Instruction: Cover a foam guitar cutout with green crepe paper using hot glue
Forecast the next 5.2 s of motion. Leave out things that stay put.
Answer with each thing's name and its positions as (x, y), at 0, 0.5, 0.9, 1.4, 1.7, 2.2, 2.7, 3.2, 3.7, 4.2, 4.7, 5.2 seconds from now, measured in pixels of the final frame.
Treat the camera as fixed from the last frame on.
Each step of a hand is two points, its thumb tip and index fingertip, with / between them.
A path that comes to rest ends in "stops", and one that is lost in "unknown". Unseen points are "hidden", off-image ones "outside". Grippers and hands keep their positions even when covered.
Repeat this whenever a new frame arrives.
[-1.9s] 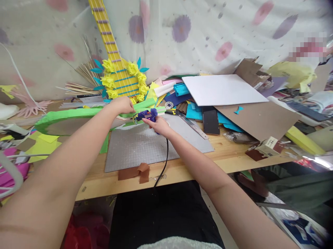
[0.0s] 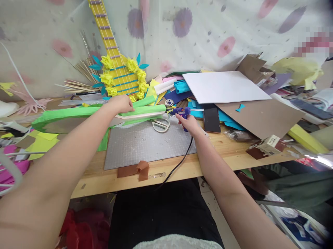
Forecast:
foam guitar cutout with green crepe paper: (73, 121) (73, 121) (73, 121) (73, 121) (72, 121) (67, 120) (63, 115) (66, 117) (76, 123) (92, 109) (97, 107) (98, 106)
blue hot glue gun: (183, 112) (176, 113) (169, 112) (155, 112) (143, 112) (190, 104) (186, 114) stops
left hand: (134, 111)/(132, 110) (134, 111)/(132, 110) (134, 112)/(132, 110) (134, 111)/(132, 110) (133, 110)/(131, 110) (131, 110)/(129, 109) (129, 111)/(128, 111) (131, 114)/(131, 115) (139, 123)/(141, 114) (137, 116)/(137, 115) (137, 114)/(140, 115) (138, 114)/(139, 116)
right hand: (176, 115)/(179, 122) (169, 115)/(174, 122) (163, 116)/(166, 119) (149, 117)/(153, 118) (136, 117)/(144, 119) (183, 103)/(182, 111) (179, 119)/(185, 118) (160, 122)/(156, 107) (160, 117)/(155, 111) (159, 119)/(158, 117) (159, 119)/(159, 119) (158, 120)/(153, 114)

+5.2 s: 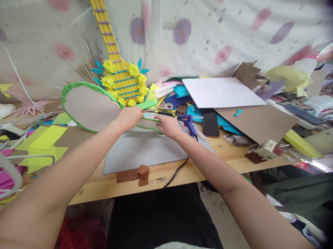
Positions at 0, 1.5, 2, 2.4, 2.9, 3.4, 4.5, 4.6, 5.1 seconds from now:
foam guitar cutout with green crepe paper: (99, 109) (101, 109) (100, 109) (101, 109) (100, 110) (99, 109) (101, 109) (100, 110) (118, 71)
left hand: (139, 117)/(140, 120) (139, 119)/(140, 121) (139, 119)/(141, 120) (139, 120)/(142, 121) (139, 125)/(143, 120) (139, 127)/(144, 118) (142, 128)/(146, 118) (141, 124)/(146, 116) (142, 117)/(128, 113)
right hand: (158, 124)/(154, 118) (154, 124)/(148, 118) (165, 130)/(160, 121) (174, 127)/(167, 121) (178, 129)/(169, 122) (160, 123)/(158, 122) (150, 122)/(146, 120) (150, 122)/(147, 120) (139, 124)/(140, 120)

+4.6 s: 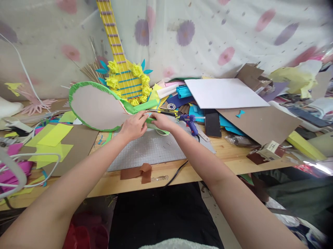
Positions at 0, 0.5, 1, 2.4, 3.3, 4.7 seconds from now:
foam guitar cutout with green crepe paper: (105, 109) (123, 71) (144, 100) (145, 114) stops
left hand: (145, 123)/(149, 116) (145, 117)/(131, 113) (126, 128)/(123, 119) (138, 129)/(140, 127) (138, 128)/(139, 126) (135, 128)/(136, 125)
right hand: (153, 122)/(149, 120) (142, 123)/(143, 120) (150, 124)/(150, 122) (147, 127)/(146, 127) (144, 128)/(146, 127) (139, 129)/(141, 124)

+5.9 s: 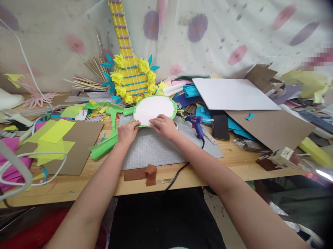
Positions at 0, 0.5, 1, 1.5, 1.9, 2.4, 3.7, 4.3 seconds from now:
blue hot glue gun: (196, 122) (196, 122) (200, 112) (161, 122) (156, 126) (154, 126) (161, 130) (167, 129)
left hand: (139, 126)/(140, 123) (136, 128)/(141, 117) (135, 129)/(133, 121) (132, 126)/(130, 123) (136, 131)/(131, 119) (137, 132)/(132, 120) (144, 134)/(134, 125) (144, 134)/(135, 125)
right hand: (151, 126)/(149, 124) (192, 127)/(201, 125) (191, 115)/(192, 119) (155, 126)/(161, 133) (149, 129)/(153, 133) (148, 131)/(152, 129) (161, 134)/(163, 131) (167, 132)/(170, 129)

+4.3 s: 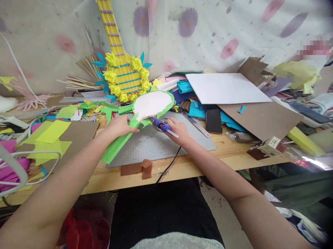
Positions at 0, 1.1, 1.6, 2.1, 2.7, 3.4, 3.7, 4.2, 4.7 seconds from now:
blue hot glue gun: (161, 125) (166, 125) (159, 125) (171, 123) (187, 115) stops
left hand: (139, 131)/(130, 123) (137, 131)/(129, 122) (137, 131)/(129, 121) (134, 131)/(126, 121) (128, 131)/(124, 118) (137, 127)/(139, 123) (138, 126)/(137, 120) (138, 123)/(140, 121) (137, 123)/(139, 121)
right hand: (162, 129)/(164, 126) (168, 128)/(169, 126) (162, 128)/(162, 126) (168, 127)/(171, 125) (182, 119)/(188, 118) (148, 124)/(143, 120) (147, 125)/(145, 122) (144, 124)/(146, 122) (143, 126)/(146, 122)

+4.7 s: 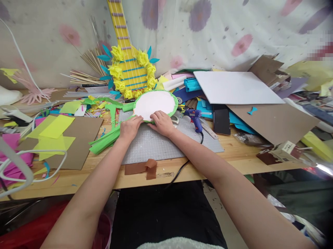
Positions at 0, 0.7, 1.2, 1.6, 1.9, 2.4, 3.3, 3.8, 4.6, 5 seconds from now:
left hand: (142, 121)/(144, 119) (141, 119)/(142, 119) (140, 119)/(141, 118) (141, 119)/(141, 118) (141, 121)/(140, 113) (141, 120)/(130, 109) (139, 123)/(138, 115) (138, 121)/(138, 116) (142, 121)/(136, 114) (142, 121)/(132, 107)
right hand: (148, 124)/(151, 120) (147, 122)/(149, 119) (147, 120)/(149, 119) (143, 122)/(148, 116) (144, 120)/(146, 115) (143, 121)/(147, 119) (141, 119)/(141, 121) (140, 120)/(140, 122) (146, 121)/(144, 120) (146, 121)/(145, 117)

